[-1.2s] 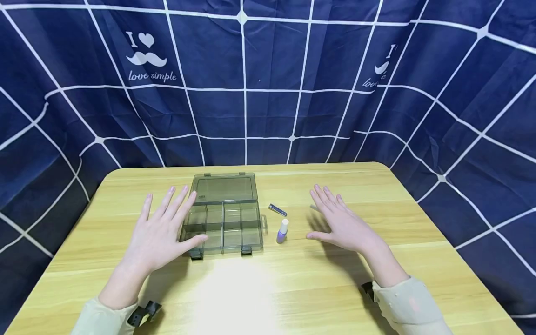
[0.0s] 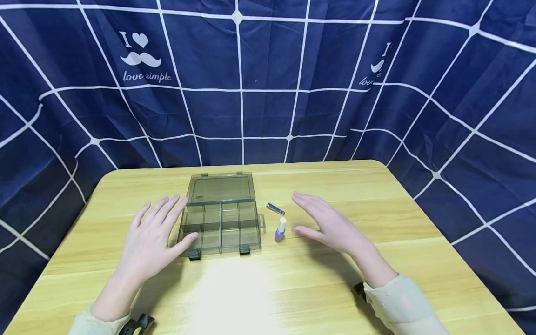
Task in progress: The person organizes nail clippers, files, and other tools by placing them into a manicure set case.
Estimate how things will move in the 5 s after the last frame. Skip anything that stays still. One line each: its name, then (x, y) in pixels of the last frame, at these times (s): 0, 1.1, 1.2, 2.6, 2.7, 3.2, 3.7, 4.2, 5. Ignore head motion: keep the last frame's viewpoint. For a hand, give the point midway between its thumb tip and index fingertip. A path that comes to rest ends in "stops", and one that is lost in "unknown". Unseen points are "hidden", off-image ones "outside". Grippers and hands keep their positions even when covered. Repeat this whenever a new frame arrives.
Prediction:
purple nail polish bottle with white cap: (281, 230) (281, 230) (281, 230) (281, 230) (281, 230) (276, 222) (254, 224) (236, 231) (241, 233)
left hand: (197, 218) (195, 228) (194, 229) (195, 237) (194, 237) unknown
right hand: (302, 214) (288, 224) (287, 224) (287, 226) (287, 226) (283, 217) (261, 219) (245, 226) (252, 230)

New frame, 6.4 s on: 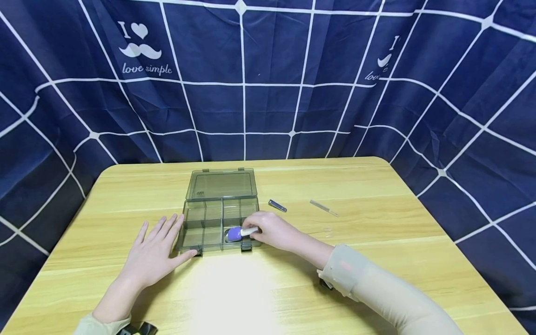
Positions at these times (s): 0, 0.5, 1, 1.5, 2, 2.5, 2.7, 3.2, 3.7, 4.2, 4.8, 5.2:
dark metal nail clipper: (278, 206) (278, 206) (278, 206) (278, 206) (275, 203) (274, 201) (272, 200) (266, 197) (252, 197) (235, 204) (231, 210) (229, 214)
right hand: (254, 234) (252, 228) (276, 200) (284, 200) (281, 206) (282, 206) (280, 205) (274, 201) (261, 201) (244, 207) (239, 214) (237, 215)

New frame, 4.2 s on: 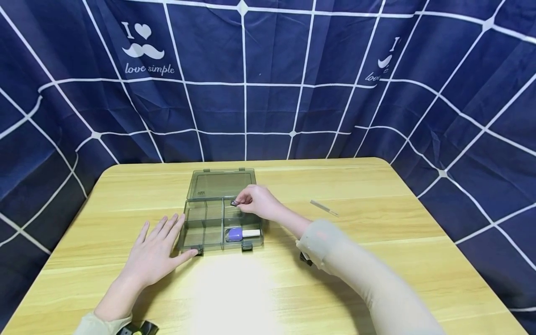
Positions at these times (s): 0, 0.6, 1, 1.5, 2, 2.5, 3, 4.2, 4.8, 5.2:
dark metal nail clipper: (235, 203) (231, 209) (230, 213) (236, 216) stops
translucent glass nail file: (323, 207) (323, 207) (323, 207) (323, 207) (323, 207) (323, 207) (323, 207) (324, 207) (320, 205) (293, 194)
right hand: (244, 207) (239, 214) (237, 215) (236, 208) (293, 192) (341, 200) (346, 210) (346, 214) (340, 208) (314, 200)

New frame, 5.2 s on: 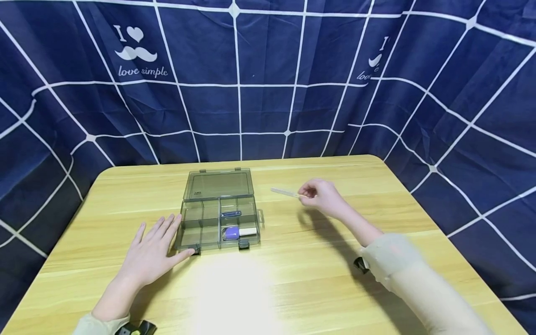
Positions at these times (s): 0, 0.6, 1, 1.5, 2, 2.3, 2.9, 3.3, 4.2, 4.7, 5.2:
translucent glass nail file: (287, 193) (223, 222) (206, 231) (194, 237) (195, 239) (196, 239) (200, 241) stops
right hand: (308, 198) (246, 223) (226, 231) (216, 235) (215, 237) (215, 237) (223, 225) (262, 206) (336, 226) stops

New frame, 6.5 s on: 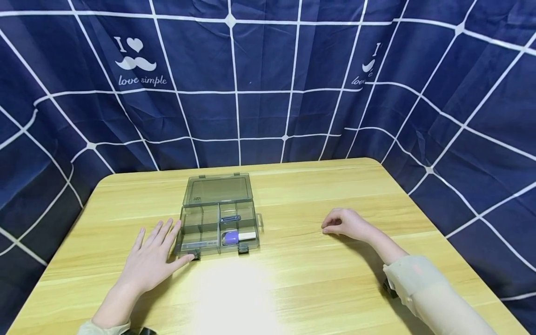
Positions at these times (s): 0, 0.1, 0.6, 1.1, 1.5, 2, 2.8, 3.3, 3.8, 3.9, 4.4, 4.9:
small clear false nail tip: (322, 230) (323, 230) (323, 229) (315, 224) (290, 209) (243, 209) (197, 220) stops
right hand: (331, 231) (331, 231) (332, 232) (324, 221) (298, 208) (250, 210) (203, 221) (200, 222) (203, 215) (207, 213) (238, 208) (272, 216)

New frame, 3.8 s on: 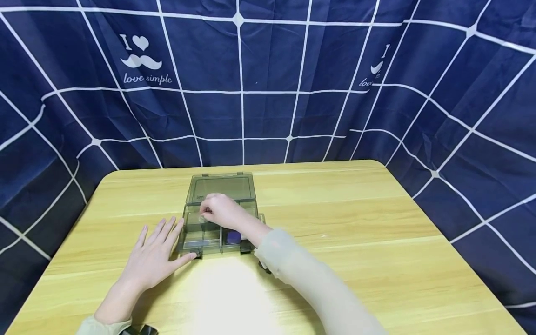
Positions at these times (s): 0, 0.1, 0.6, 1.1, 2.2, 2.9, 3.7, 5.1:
small clear false nail tip: (323, 235) (323, 235) (323, 235) (323, 235) (323, 235) (323, 235) (326, 236) (240, 213)
right hand: (208, 216) (212, 214) (243, 209) (277, 219) (338, 230) (337, 236) (335, 236) (249, 215)

